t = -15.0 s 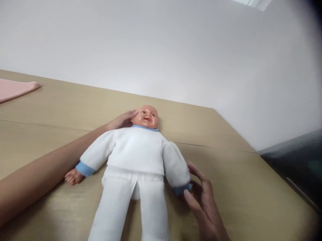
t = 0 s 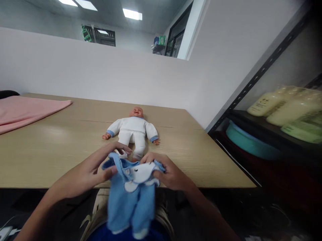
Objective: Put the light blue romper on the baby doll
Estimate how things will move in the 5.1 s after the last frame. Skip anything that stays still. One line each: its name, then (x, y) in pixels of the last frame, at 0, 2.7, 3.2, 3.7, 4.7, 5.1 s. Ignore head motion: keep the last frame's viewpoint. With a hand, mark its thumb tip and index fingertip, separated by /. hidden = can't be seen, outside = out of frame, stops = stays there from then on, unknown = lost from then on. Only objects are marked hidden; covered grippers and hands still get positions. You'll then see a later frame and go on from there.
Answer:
light blue romper: (132, 194) (132, 171) (131, 172) (129, 174) (136, 153) (139, 154)
left hand: (121, 166)/(128, 153) (124, 156)/(124, 155) (119, 168)/(117, 165) (119, 169)/(119, 158) (120, 144)/(122, 146) (137, 137)/(135, 132)
right hand: (145, 172)/(143, 169) (129, 157)/(127, 157) (128, 166)/(125, 161) (128, 170)/(125, 158) (145, 141)/(140, 138) (146, 145)/(143, 140)

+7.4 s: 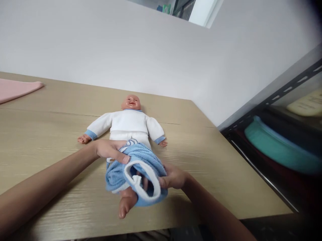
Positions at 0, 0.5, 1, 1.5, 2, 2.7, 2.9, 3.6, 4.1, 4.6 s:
light blue romper: (136, 173) (138, 170) (143, 173) (150, 183) (152, 188) (151, 193) (152, 194) (150, 188) (142, 175) (138, 175)
left hand: (129, 164)/(139, 163) (130, 161)/(143, 159) (147, 170)/(146, 166) (158, 187)/(159, 177) (143, 180)/(152, 168) (140, 183)/(147, 170) (142, 186)/(150, 166) (145, 176)/(151, 162) (145, 176)/(143, 170) (150, 182)/(140, 163)
right hand: (156, 181)/(147, 182) (157, 169)/(150, 163) (161, 164)/(157, 153) (160, 176)/(165, 160) (163, 184)/(162, 168) (161, 197)/(161, 179) (162, 194)/(163, 176) (157, 188)/(162, 171) (160, 176)/(158, 164) (155, 186)/(152, 163)

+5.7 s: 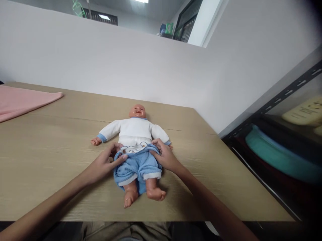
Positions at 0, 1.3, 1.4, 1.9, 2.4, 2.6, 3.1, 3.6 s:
light blue romper: (138, 165) (136, 148) (136, 150) (133, 149) (135, 148) stops
baby doll in white outfit: (136, 143) (137, 137) stops
left hand: (125, 154)/(124, 150) (130, 133)/(132, 130) (129, 135)/(131, 132) (125, 132)/(124, 132) (121, 136)/(123, 135) (121, 131)/(123, 131) (125, 127)/(129, 127) (124, 127)/(122, 130)
right hand: (149, 149)/(151, 146) (146, 133)/(147, 133) (146, 135)/(147, 136) (146, 133)/(147, 136) (149, 135)/(148, 136) (149, 134)/(147, 133) (139, 127)/(140, 126) (153, 133)/(152, 133)

